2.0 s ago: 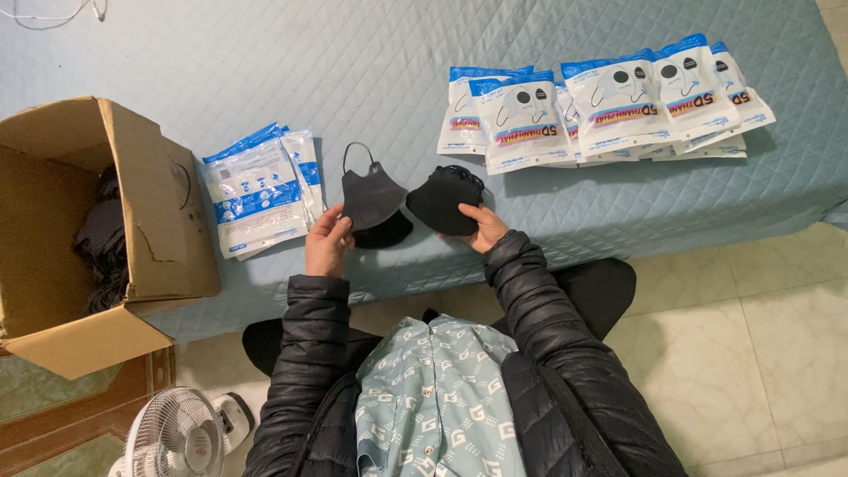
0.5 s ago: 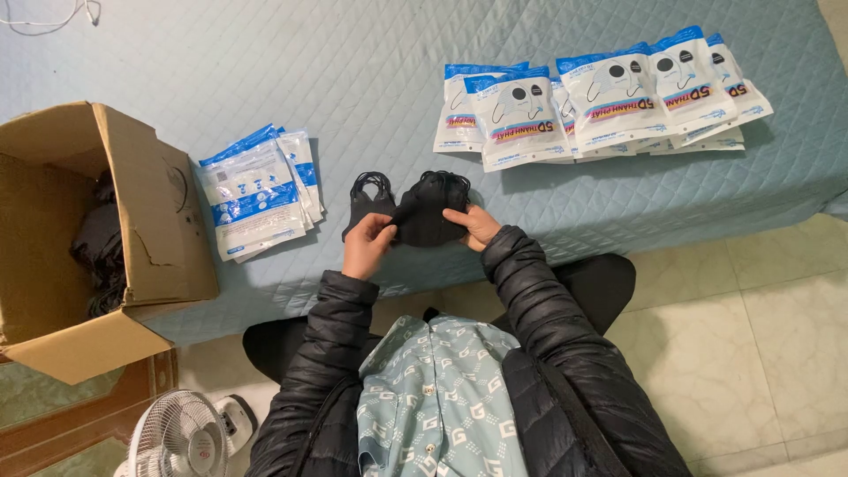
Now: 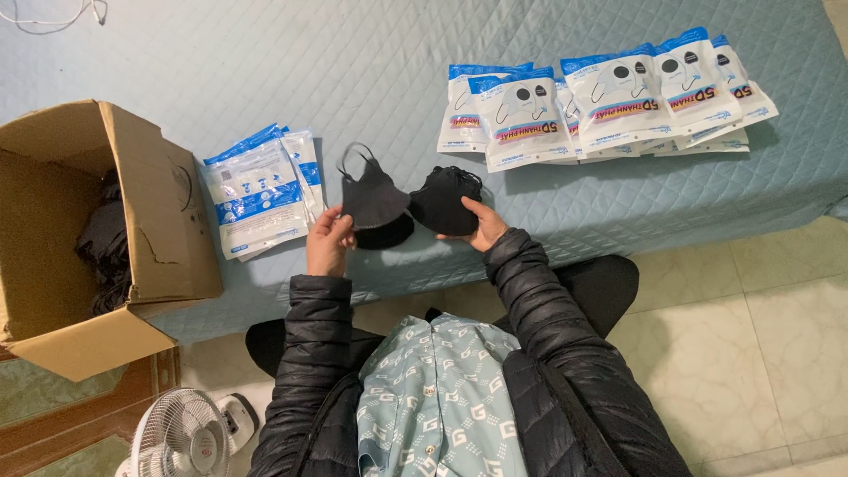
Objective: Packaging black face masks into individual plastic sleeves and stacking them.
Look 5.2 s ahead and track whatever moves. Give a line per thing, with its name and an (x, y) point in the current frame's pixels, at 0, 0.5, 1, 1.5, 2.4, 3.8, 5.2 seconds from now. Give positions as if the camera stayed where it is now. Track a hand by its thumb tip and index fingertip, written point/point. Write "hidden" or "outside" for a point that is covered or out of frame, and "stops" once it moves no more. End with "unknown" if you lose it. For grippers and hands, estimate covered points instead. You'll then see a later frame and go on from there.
stack of black face masks: (447, 200) (442, 200) (438, 204) (438, 204) (440, 204) (429, 208) (439, 202)
black face mask: (372, 197) (379, 217) (371, 209) (371, 209) hidden hidden hidden
black face mask: hidden hidden hidden (429, 212) (375, 218) (360, 214) hidden
left hand: (347, 217)/(343, 206) (356, 229)/(340, 213) (401, 224)/(393, 202) (397, 226)/(398, 219) (346, 237)/(341, 218) (396, 230)/(393, 211) (352, 229)/(342, 217)
right hand: (461, 195)/(443, 195) (455, 201)/(443, 195) (449, 207)/(440, 196) (449, 205)/(440, 197) (454, 205)/(443, 199) (432, 215)/(431, 205) (451, 208)/(444, 199)

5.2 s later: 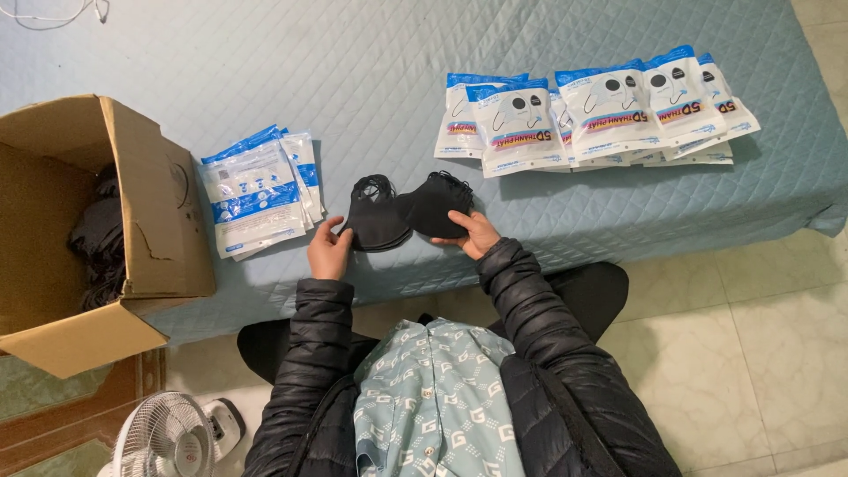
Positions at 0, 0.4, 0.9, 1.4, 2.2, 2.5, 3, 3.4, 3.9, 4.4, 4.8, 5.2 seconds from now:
black face mask: hidden hidden (421, 221) (374, 217) (364, 213) (364, 213) hidden hidden hidden hidden hidden hidden
black face mask: hidden hidden hidden hidden hidden hidden (375, 203) (374, 221) (366, 212) (366, 212) (366, 212) hidden
black face mask: hidden hidden hidden hidden hidden hidden hidden hidden hidden hidden (426, 220) (397, 209)
left hand: (351, 232)/(342, 220) (390, 231)/(379, 204) (390, 229)/(388, 226) (347, 231)/(342, 220) (391, 227)/(379, 202) (390, 226)/(387, 219) (344, 217)/(340, 208) (344, 235)/(341, 223) (383, 223)/(377, 203) (401, 228)/(393, 205) (393, 231)/(395, 224) (364, 222)/(362, 213)
right hand: (451, 212)/(443, 204) (440, 220)/(437, 209) (434, 223)/(432, 210) (454, 209)/(450, 199) (439, 221)/(434, 210) (434, 226)/(431, 212) (447, 215)/(443, 205) (456, 207)/(446, 201) (445, 215)/(437, 210) (441, 215)/(435, 211) (443, 212)/(437, 209) (448, 208)/(438, 210)

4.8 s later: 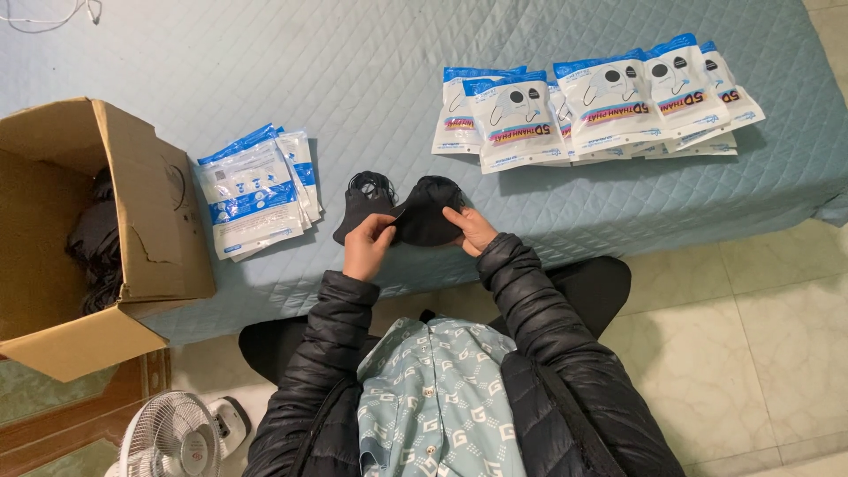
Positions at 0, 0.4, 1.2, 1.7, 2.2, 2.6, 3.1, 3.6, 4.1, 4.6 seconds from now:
black face mask: (425, 217) (395, 206) (376, 223) (365, 210) (365, 210) hidden hidden hidden hidden hidden
black face mask: hidden hidden hidden hidden (419, 218) (368, 213) (373, 221) (364, 209) (364, 209) hidden
black face mask: hidden hidden hidden hidden hidden hidden hidden hidden (408, 218) (373, 218)
left hand: (392, 229)/(393, 222) (362, 220)/(360, 211) (354, 225)/(350, 212) (392, 225)/(386, 206) (385, 228)/(384, 224) (339, 231)/(337, 227) (343, 234)/(336, 223) (391, 227)/(381, 208) (377, 231)/(376, 223) (344, 236)/(342, 225)
right hand: (443, 208)/(436, 206) (447, 205)/(437, 207) (449, 206)/(439, 205) (442, 211)/(434, 207) (441, 208)/(433, 206) (456, 200)/(446, 198) (452, 202)/(440, 203) (438, 213)/(431, 209) (439, 210)/(432, 206) (459, 196)/(446, 196)

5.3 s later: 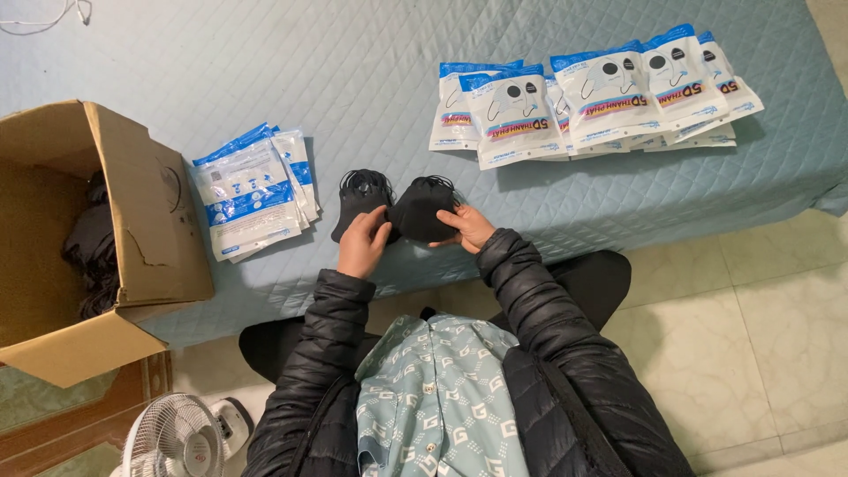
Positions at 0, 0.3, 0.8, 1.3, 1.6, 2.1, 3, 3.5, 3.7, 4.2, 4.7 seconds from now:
black face mask: hidden hidden (389, 199) (370, 216) (371, 218) (362, 207) hidden hidden hidden hidden hidden
black face mask: hidden hidden hidden hidden hidden (417, 219) (361, 212) (352, 210) stops
left hand: (388, 224)/(384, 206) (395, 226)/(386, 210) (357, 217)/(352, 210) (343, 237)/(339, 220) (355, 220)/(350, 206) (388, 226)/(388, 222) (344, 223)/(333, 210) (399, 223)/(390, 204) (399, 222)/(392, 211) (384, 219)/(386, 210) (391, 228)/(386, 217)

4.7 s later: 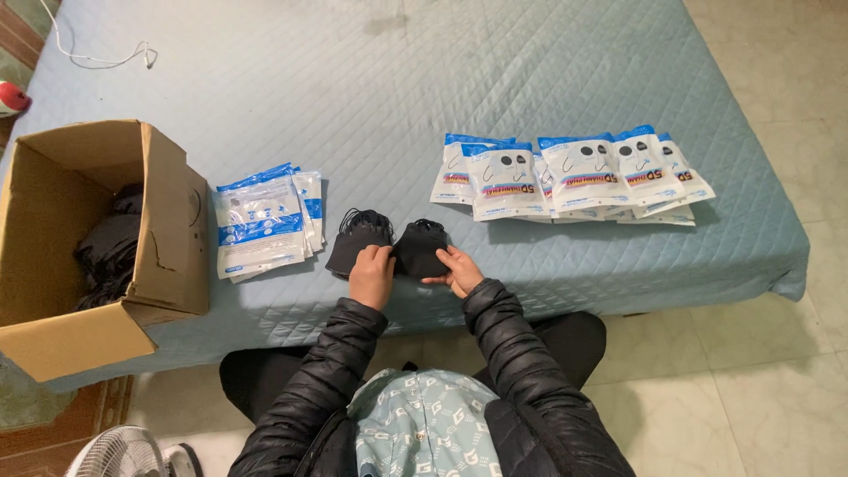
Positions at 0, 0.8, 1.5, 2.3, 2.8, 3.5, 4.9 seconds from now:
black face mask: hidden (358, 238) (344, 256) hidden hidden hidden hidden
black face mask: hidden hidden hidden hidden hidden (405, 244) (336, 247)
left hand: (393, 259)/(390, 248) (333, 251)/(327, 247) (388, 257)/(382, 245) (325, 251)/(323, 241) (348, 254)/(343, 243) (390, 254)/(388, 249) (362, 256)/(355, 235)

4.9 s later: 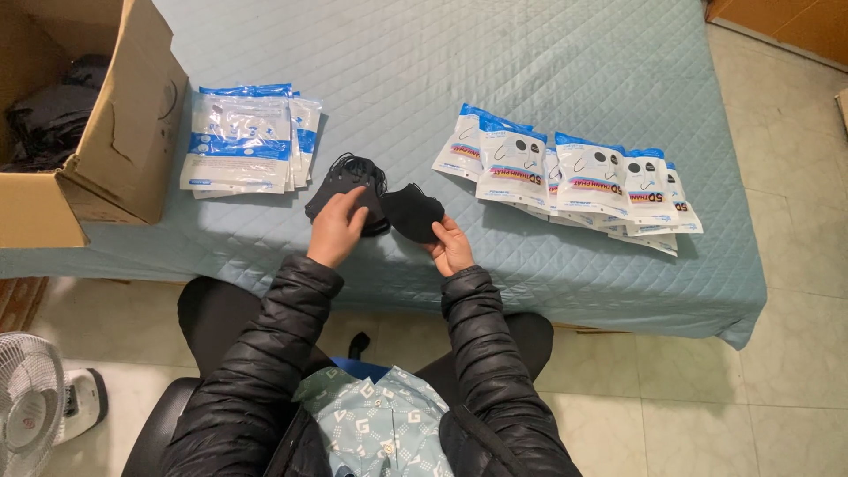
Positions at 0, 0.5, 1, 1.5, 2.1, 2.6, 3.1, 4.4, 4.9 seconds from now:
black face mask: hidden hidden (365, 174) (357, 197) (339, 192) (339, 192) (339, 192) (339, 192) hidden
left hand: (364, 212)/(362, 189) (390, 216)/(383, 202) (332, 183)/(325, 173) (337, 205)/(327, 184) (381, 211)/(377, 189) (395, 213)/(392, 191) (378, 205)/(377, 198) (379, 211)/(374, 194) (360, 185)/(358, 183)

